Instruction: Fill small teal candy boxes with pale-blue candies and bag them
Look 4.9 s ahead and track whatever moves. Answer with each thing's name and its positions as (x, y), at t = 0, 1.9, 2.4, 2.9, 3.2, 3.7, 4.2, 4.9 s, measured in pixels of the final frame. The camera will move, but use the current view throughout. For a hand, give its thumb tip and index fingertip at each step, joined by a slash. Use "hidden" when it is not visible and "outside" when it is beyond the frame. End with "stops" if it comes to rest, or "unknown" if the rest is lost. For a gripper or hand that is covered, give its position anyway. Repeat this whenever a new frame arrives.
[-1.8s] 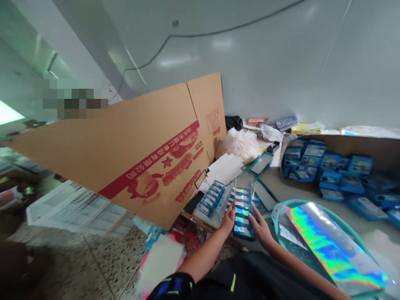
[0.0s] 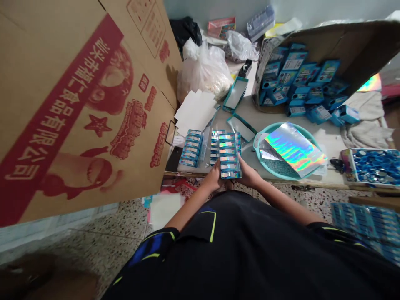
bagged row of teal candy boxes: (228, 156) (186, 142) (195, 150) stops
clear plastic bag: hidden hidden hidden (170, 218) (171, 217) (159, 229) (135, 292) (141, 286)
right hand: (234, 179)/(236, 155) (189, 148)/(194, 134) (209, 190)/(213, 182) unknown

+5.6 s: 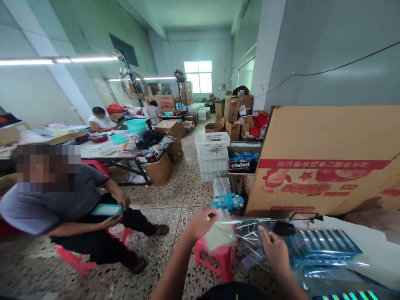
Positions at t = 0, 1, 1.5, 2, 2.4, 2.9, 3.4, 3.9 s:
clear plastic bag: (242, 236) (276, 292) (258, 264) (253, 259) outside outside (266, 275) (287, 251)
right hand: (260, 226)/(265, 245) outside (264, 282)/(254, 276) (259, 263)/(249, 240) outside outside (268, 268)/(257, 258) (298, 256)/(293, 249)

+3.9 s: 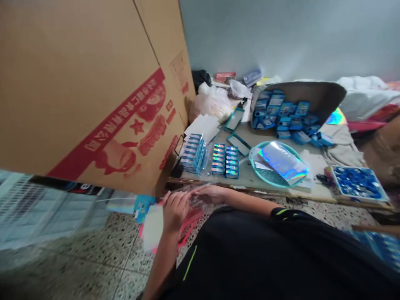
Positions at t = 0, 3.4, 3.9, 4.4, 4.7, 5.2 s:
row of teal candy boxes: (218, 158) hidden (211, 202) (209, 200) (206, 201) (215, 196)
clear plastic bag: (191, 200) (154, 192) (154, 165) (179, 161) (177, 155) (195, 143)
left hand: (187, 199)/(191, 194) (156, 201)/(170, 190) (171, 203)/(177, 191) (183, 183)/(186, 183) (182, 187)/(184, 189) (202, 171)/(204, 171)

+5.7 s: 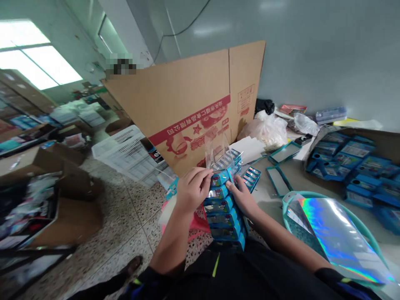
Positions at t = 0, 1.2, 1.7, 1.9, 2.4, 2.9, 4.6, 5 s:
row of teal candy boxes: (223, 210) (217, 216) (207, 211) (207, 210) (213, 209) (227, 206) (225, 151) (224, 149)
clear plastic bag: (217, 152) (196, 161) (200, 159) (200, 161) (215, 168) (230, 183) (225, 151) (224, 149)
left hand: (209, 175)/(213, 172) (190, 189)/(185, 186) (186, 183)/(188, 183) (191, 189)/(193, 189) (197, 197)/(204, 183) (213, 222)/(215, 200) (218, 165)/(219, 152) (215, 163)/(216, 153)
right hand: (225, 181)/(226, 180) (215, 185)/(212, 183) (214, 183)/(216, 174) (217, 184)/(220, 172) (228, 195)/(226, 188) (244, 217)/(240, 209) (218, 166)/(233, 155) (221, 165)/(229, 154)

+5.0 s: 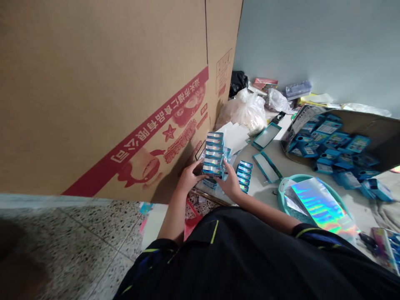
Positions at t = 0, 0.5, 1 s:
right hand: (216, 177)/(222, 159) (213, 177)/(204, 161) (213, 177)/(202, 167)

